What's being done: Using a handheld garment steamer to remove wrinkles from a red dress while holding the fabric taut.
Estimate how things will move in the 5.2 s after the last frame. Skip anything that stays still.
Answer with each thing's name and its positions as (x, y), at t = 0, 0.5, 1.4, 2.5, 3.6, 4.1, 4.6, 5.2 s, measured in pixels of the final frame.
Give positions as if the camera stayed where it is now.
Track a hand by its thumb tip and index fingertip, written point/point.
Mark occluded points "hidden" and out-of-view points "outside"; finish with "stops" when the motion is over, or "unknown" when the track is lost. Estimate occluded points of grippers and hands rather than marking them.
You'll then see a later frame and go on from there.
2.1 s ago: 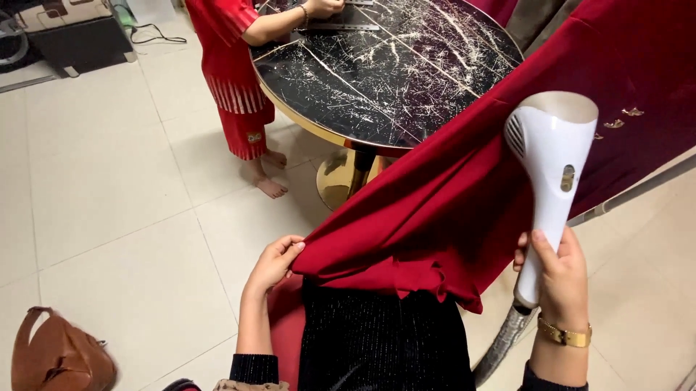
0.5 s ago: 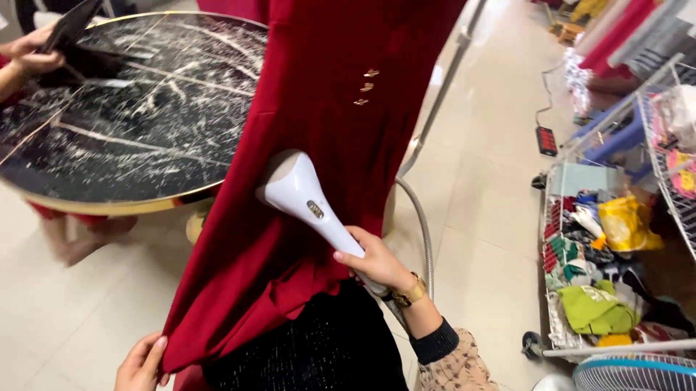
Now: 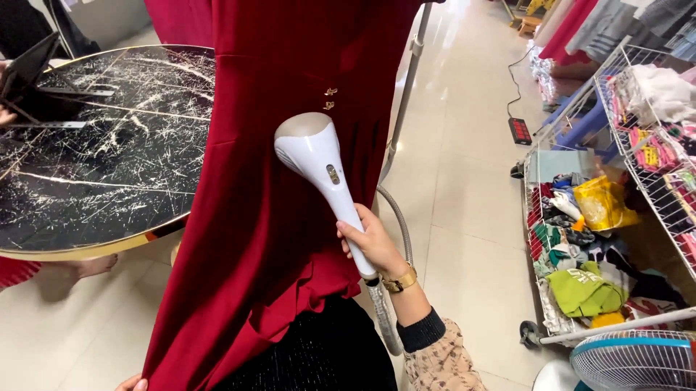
white handheld garment steamer: (328, 177) (298, 230) (279, 248) (275, 271) (272, 300) (275, 300) (277, 299) (283, 302)
right hand: (339, 223)/(337, 209) (317, 273)/(319, 260) (307, 290)/(306, 270) (303, 306)/(301, 289) (303, 333)/(301, 312) (307, 331)/(304, 313) (308, 330)/(305, 313) (312, 336)/(310, 316)

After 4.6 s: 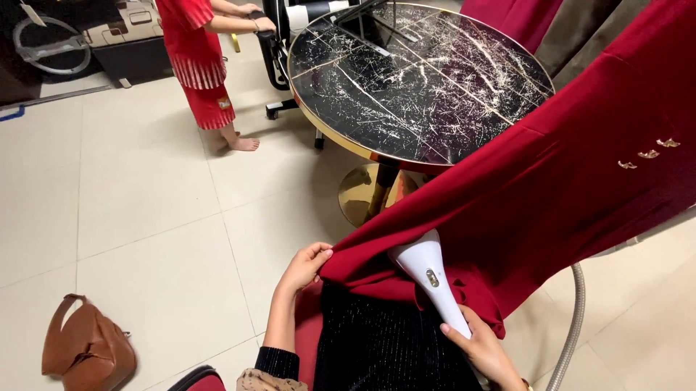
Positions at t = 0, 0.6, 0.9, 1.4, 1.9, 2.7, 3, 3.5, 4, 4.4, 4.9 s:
white handheld garment steamer: (433, 278) (435, 284) (443, 292) (457, 303) (457, 307) (459, 309) (468, 316) (466, 316) (461, 312) (461, 313) (468, 317)
red dress: (557, 182) (560, 185) (565, 187) (563, 190) (564, 194) (566, 192) (577, 202) stops
left hand: (330, 252)/(335, 255) (333, 250)/(338, 254) (341, 249)/(345, 253) (351, 248)/(354, 254) (354, 249)/(354, 255) (358, 250)/(360, 256) (365, 251)/(365, 258) (363, 251)/(363, 257) (361, 249)/(361, 255) (361, 250)/(362, 256) (361, 243)/(366, 251)
right hand: (443, 325)/(444, 309) (442, 332)/(446, 315) (446, 341)/(453, 322) (454, 354)/(466, 337) (454, 358)/(465, 341) (455, 359)/(465, 342) (460, 365)/(471, 348) (460, 366)/(472, 349) (457, 363)/(469, 344) (455, 363)/(470, 348) (455, 369)/(473, 351)

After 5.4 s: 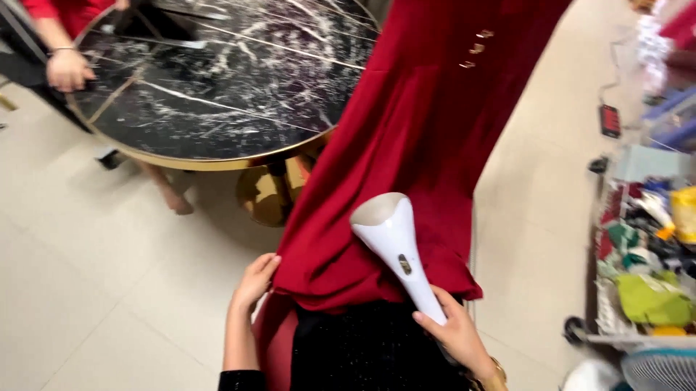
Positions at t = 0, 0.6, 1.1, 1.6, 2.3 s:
white handheld garment steamer: (402, 263) (405, 262) (407, 262) (432, 230) (434, 181)
left hand: (279, 257)/(285, 261) (280, 252)/(284, 250) (283, 250)/(286, 247) (375, 232)/(370, 209) (428, 242)/(429, 214)
right hand: (414, 315)/(419, 287) (417, 314)/(422, 287) (420, 313)/(423, 287) (438, 279)/(443, 258) (434, 217)/(437, 212)

